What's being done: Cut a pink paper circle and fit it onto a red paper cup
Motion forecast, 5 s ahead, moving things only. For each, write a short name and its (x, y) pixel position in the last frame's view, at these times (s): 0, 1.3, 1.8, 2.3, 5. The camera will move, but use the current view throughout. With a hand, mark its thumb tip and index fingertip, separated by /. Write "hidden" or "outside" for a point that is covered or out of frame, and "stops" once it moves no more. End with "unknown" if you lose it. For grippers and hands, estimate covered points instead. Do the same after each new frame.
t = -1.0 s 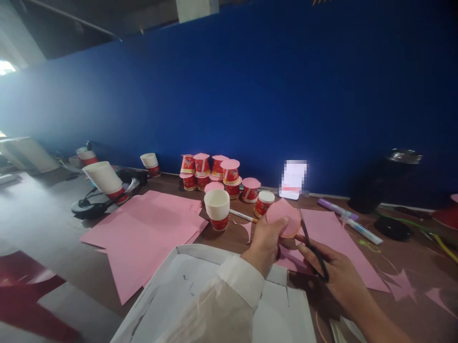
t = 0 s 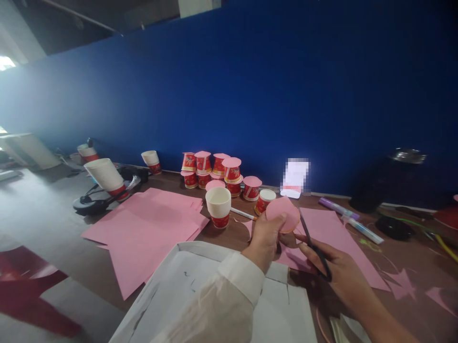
left hand: (289, 211)/(282, 210) (287, 210)/(280, 208) (287, 210)/(279, 208) (294, 214)/(286, 211) (299, 221)/(289, 217)

